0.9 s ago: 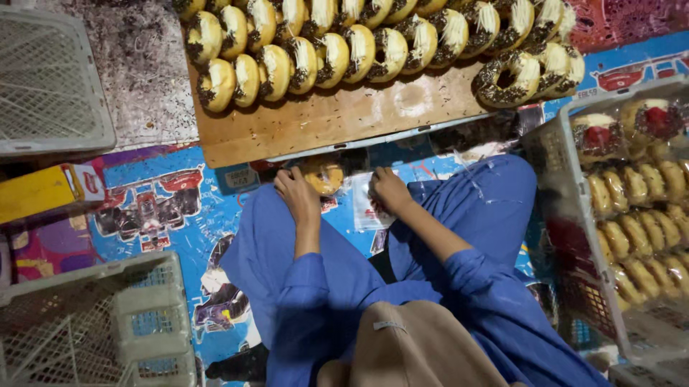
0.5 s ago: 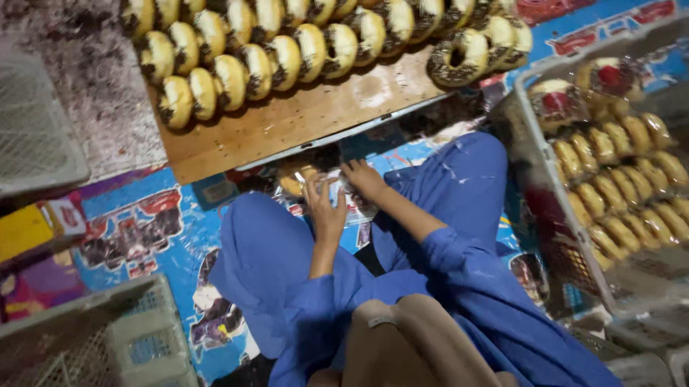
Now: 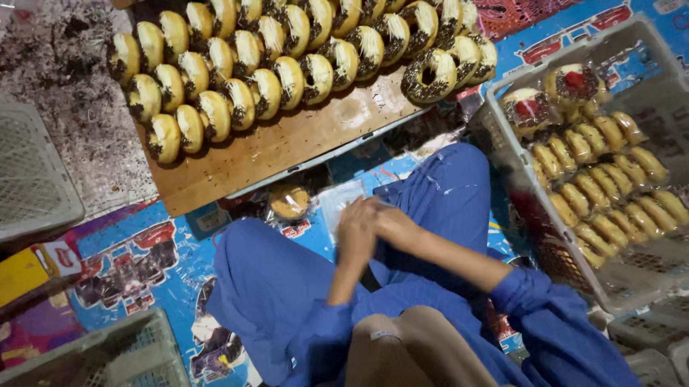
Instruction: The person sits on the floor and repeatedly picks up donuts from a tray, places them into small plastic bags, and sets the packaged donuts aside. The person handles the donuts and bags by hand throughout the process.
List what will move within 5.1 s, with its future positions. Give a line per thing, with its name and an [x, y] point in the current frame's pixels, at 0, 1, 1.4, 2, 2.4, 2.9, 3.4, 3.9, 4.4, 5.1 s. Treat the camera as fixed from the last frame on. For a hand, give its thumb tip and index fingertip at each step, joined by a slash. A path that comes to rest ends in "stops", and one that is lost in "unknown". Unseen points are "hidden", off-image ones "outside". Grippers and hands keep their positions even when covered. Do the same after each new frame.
chocolate sprinkle and cream donut: [428, 77] [364, 186] [306, 225] [364, 260] [366, 271] [280, 249] [303, 280] [260, 253] [285, 210] [283, 205]
clear plastic bag with red logo: [355, 218] [290, 216] [301, 221] [366, 255] [370, 270] [281, 244] [307, 283] [265, 251] [286, 212] [283, 206]
left hand: [368, 211]/[373, 205] [249, 237]/[265, 201] [267, 231]/[273, 192] [326, 244]/[337, 231] [352, 252]/[351, 255] [273, 259]/[271, 239] [267, 261]/[278, 249] [243, 270]/[242, 275] [272, 225]/[269, 231] [337, 221]/[328, 213]
right hand: [368, 228]/[362, 218] [378, 208]/[379, 137] [320, 258]/[322, 187] [344, 239]/[335, 230] [358, 256]/[338, 245] [420, 189]/[414, 181] [308, 246]/[301, 247] [302, 238]/[301, 244] [349, 210]/[346, 200] [357, 228]/[359, 222]

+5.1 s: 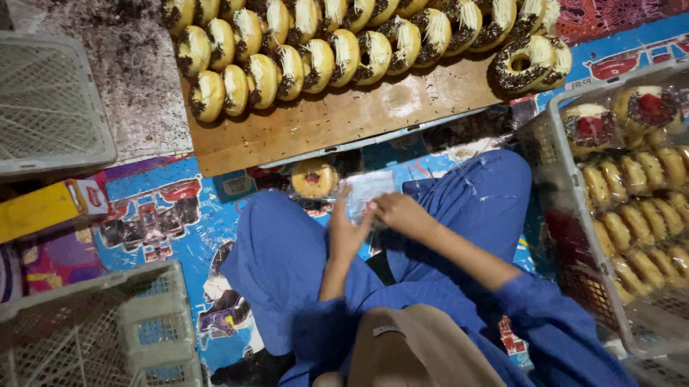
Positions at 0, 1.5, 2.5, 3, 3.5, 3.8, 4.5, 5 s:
chocolate sprinkle and cream donut: [523, 65] [358, 202] [387, 271] [363, 257] [353, 254] [356, 253] [347, 266] [304, 258]
clear plastic bag with red logo: [366, 198] [350, 206] [377, 299] [357, 264] [346, 264] [358, 257] [336, 275] [288, 262]
left hand: [364, 205]/[355, 196] [309, 207]/[325, 171] [372, 245]/[376, 238] [341, 248]/[347, 241] [339, 251]/[345, 244] [328, 254]/[334, 231] [315, 239]/[325, 235] [268, 228]/[274, 233]
right hand: [380, 214]/[383, 209] [355, 234]/[391, 173] [364, 243]/[361, 225] [418, 193]/[414, 188] [357, 259]/[339, 240] [429, 176]/[424, 164] [362, 231]/[346, 243] [326, 207]/[321, 210]

